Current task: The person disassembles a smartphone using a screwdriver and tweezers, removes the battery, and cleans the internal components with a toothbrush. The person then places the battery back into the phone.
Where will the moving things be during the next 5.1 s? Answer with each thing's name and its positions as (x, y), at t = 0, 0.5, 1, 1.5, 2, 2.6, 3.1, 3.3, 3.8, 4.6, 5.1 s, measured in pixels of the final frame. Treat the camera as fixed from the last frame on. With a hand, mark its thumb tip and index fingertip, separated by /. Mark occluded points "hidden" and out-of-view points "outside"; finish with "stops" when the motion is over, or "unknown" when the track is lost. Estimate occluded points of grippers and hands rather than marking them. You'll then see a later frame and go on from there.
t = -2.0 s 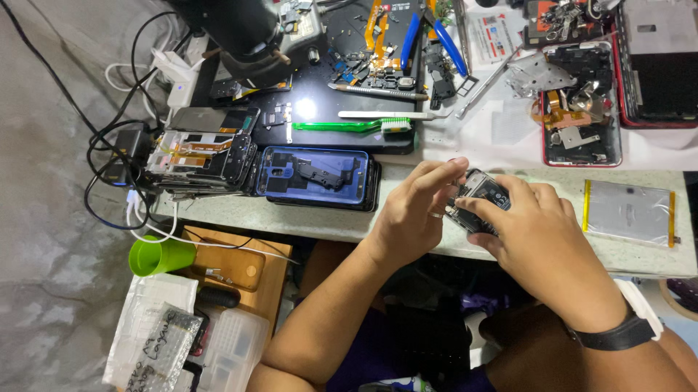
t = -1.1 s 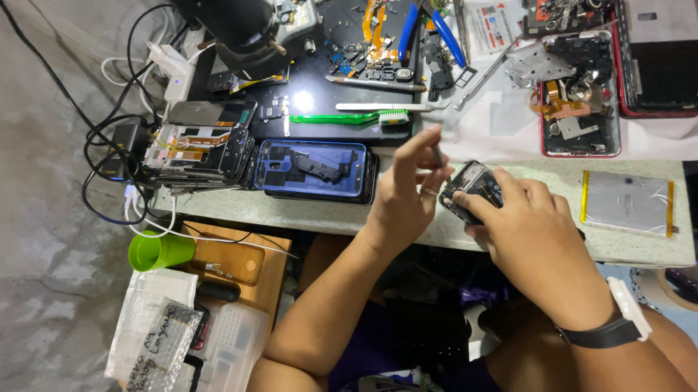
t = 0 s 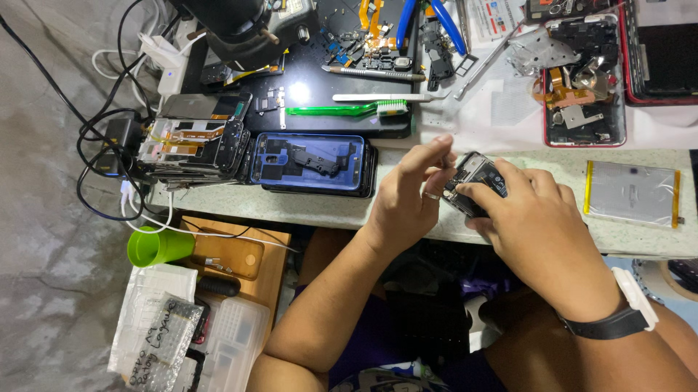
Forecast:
left hand: (450, 168)/(444, 136) (452, 172)/(456, 140) (453, 171)/(453, 143) (451, 181)/(473, 150) (460, 176)/(466, 145) (467, 174)/(487, 144) (473, 172)/(487, 143) (484, 166)/(478, 133) (473, 164)/(482, 133) (484, 172)/(485, 138) (467, 163)/(455, 129)
right hand: (473, 227)/(463, 189) (474, 227)/(471, 191) (473, 227)/(472, 190) (474, 227)/(470, 189) (474, 226)/(469, 188) (475, 227)/(465, 184) (477, 227)/(466, 185) (477, 229)/(466, 187) (476, 226)/(463, 183) (475, 226)/(467, 186) (473, 228)/(476, 182)

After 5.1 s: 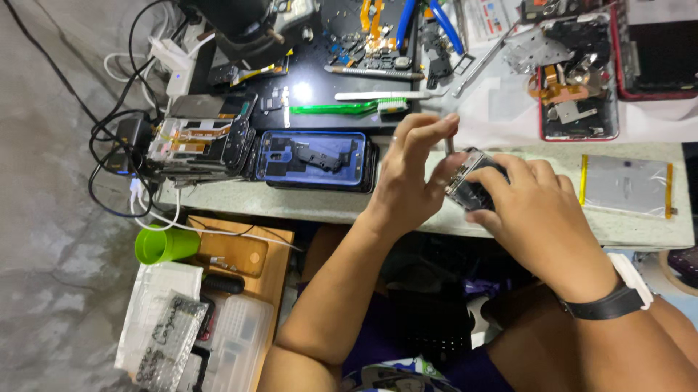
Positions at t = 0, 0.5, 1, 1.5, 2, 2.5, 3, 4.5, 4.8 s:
opened black smartphone: (476, 189) (477, 191) (478, 191) (478, 190) (493, 205) (493, 206) (503, 198) (479, 191) (481, 188)
silver screwdriver with red cap: (449, 145) (455, 153) (455, 150) (436, 142) (414, 148) (415, 148) (403, 159) (406, 163) (411, 160)
left hand: (463, 155)/(451, 122) (473, 165)/(461, 125) (468, 166)/(453, 126) (456, 147)/(422, 111) (410, 143)/(379, 125) (413, 145)/(380, 125) (418, 165)/(372, 143) (408, 181)/(404, 189) (408, 188)/(412, 171)
right hand: (470, 220)/(473, 175) (470, 219)/(477, 172) (471, 219)/(476, 172) (466, 217)/(473, 177) (477, 187)/(492, 166) (478, 182)/(490, 173) (501, 93)/(507, 97) (467, 216)/(472, 160) (460, 210)/(479, 142)

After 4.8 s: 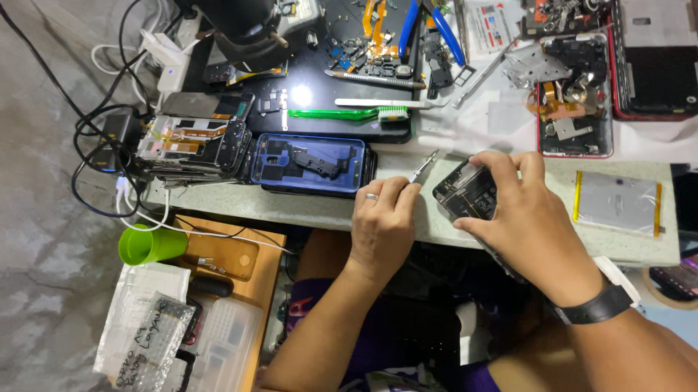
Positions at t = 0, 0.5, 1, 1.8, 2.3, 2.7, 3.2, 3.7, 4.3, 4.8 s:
opened black smartphone: (481, 203) (493, 241) (484, 196) (489, 195) (491, 197) (493, 208) (498, 198) stops
silver screwdriver with red cap: (417, 175) (441, 161) (441, 161) (441, 161) (441, 161) (441, 161) (441, 161) (441, 161) (447, 165) (428, 165)
left hand: (410, 200)/(415, 184) (429, 185)/(434, 164) (459, 163)/(459, 132) (465, 162)/(462, 132) (470, 157)/(466, 131) (484, 156)/(480, 140) (482, 160)/(470, 135) (450, 185)/(472, 158) (434, 205)/(444, 182) (424, 198)/(430, 167)
right hand: (461, 223)/(482, 159) (475, 217)/(498, 149) (472, 176)/(496, 131) (475, 173)/(497, 129) (471, 177)/(485, 138) (466, 189)/(478, 148) (473, 182)/(482, 145) (481, 178)/(489, 139) stops

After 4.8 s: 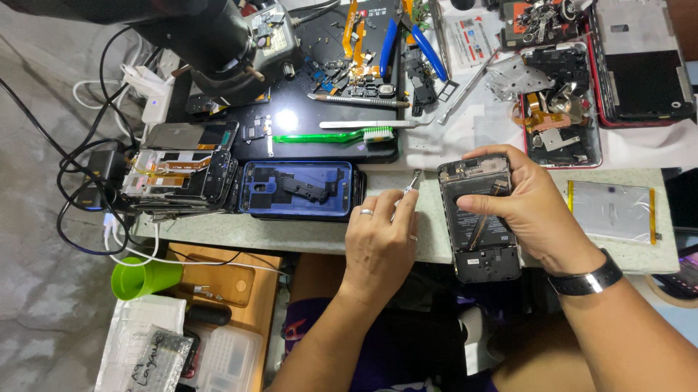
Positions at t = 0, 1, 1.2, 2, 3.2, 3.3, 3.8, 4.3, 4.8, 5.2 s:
opened black smartphone: (480, 220) (481, 223) (485, 232) (462, 241) (478, 249) (478, 249) (478, 249) (478, 249) (469, 241) (468, 234)
silver screwdriver with red cap: (408, 192) (406, 196) (401, 200) (396, 215) stops
curved metal tweezers: (374, 124) (374, 124) (374, 124) (370, 128) (447, 184) (454, 189) (442, 223) (444, 215) (408, 228) (389, 226)
left hand: (409, 222)/(412, 190) (409, 218)/(411, 192) (413, 216)/(410, 196) (363, 150)/(362, 140) (457, 179)/(475, 156) (454, 206)/(475, 179) (453, 242)/(446, 209) (433, 235)/(428, 217) (405, 241)/(407, 220) (385, 236)/(387, 216)
right hand: (462, 202)/(467, 162) (465, 201)/(468, 160) (460, 217)/(455, 175) (442, 227)/(445, 185) (460, 202)/(468, 168) (478, 195)/(476, 180) (490, 199)/(489, 192) (488, 203)/(486, 201) (451, 238)/(469, 189) (446, 251)/(468, 165)

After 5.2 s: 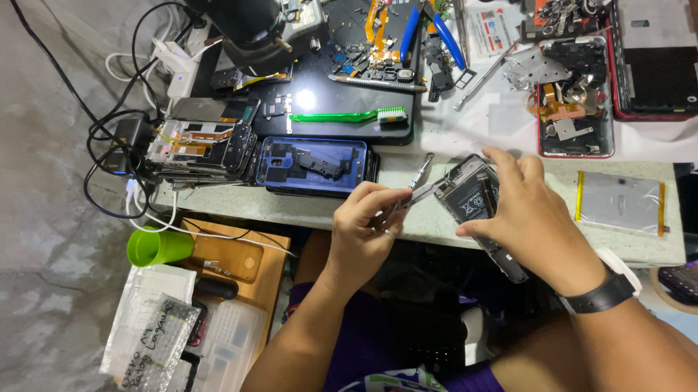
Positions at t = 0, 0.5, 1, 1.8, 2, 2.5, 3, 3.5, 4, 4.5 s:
opened black smartphone: (483, 216) (498, 216) (496, 212) (494, 213) (494, 213) (493, 213) (491, 217) (490, 213) (488, 213) (474, 196)
curved metal tweezers: (406, 205) (415, 203) (425, 199) (424, 198) (424, 198) (424, 195) (425, 192) (428, 196) (419, 195) (404, 184)
left hand: (402, 212)/(407, 191) (409, 212)/(414, 193) (419, 208)/(427, 189) (419, 208)/(427, 188) (419, 209)/(427, 190) (413, 204)/(423, 187) (403, 206)/(420, 187) (417, 206)/(426, 189) (402, 206)/(417, 190) (391, 198)/(395, 181)
right hand: (460, 233)/(487, 150) (474, 209)/(476, 173) (474, 207)/(478, 173) (471, 211)/(474, 177) (471, 210)/(473, 177) (470, 212)/(471, 178) (468, 217)/(469, 183) (469, 210)/(479, 167) (469, 212)/(474, 166) (453, 214)/(464, 177)

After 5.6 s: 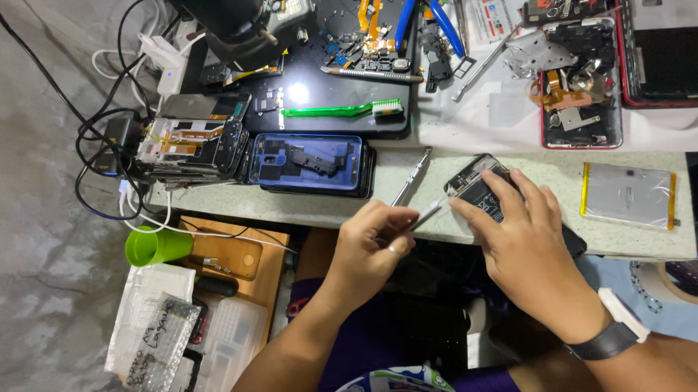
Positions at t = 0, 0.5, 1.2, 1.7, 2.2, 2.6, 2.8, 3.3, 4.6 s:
curved metal tweezers: (417, 221) (417, 222) (421, 222) (426, 224) (425, 223) (432, 220) (428, 217) (437, 218) (450, 202)
left hand: (409, 236)/(416, 216) (413, 236)/(427, 215) (416, 230)/(417, 218) (430, 230)/(430, 216) (431, 223)/(431, 211) (438, 225)/(438, 213) (437, 222)/(436, 210) (442, 225)/(440, 213) (455, 210)/(454, 196)
right hand: (485, 234)/(453, 201) (486, 236)/(453, 207) (487, 238)/(453, 206) (482, 235)/(454, 209) (483, 236)/(455, 208) (486, 236)/(462, 209) (486, 236)/(461, 207) (487, 236)/(465, 208) (488, 234)/(468, 206)

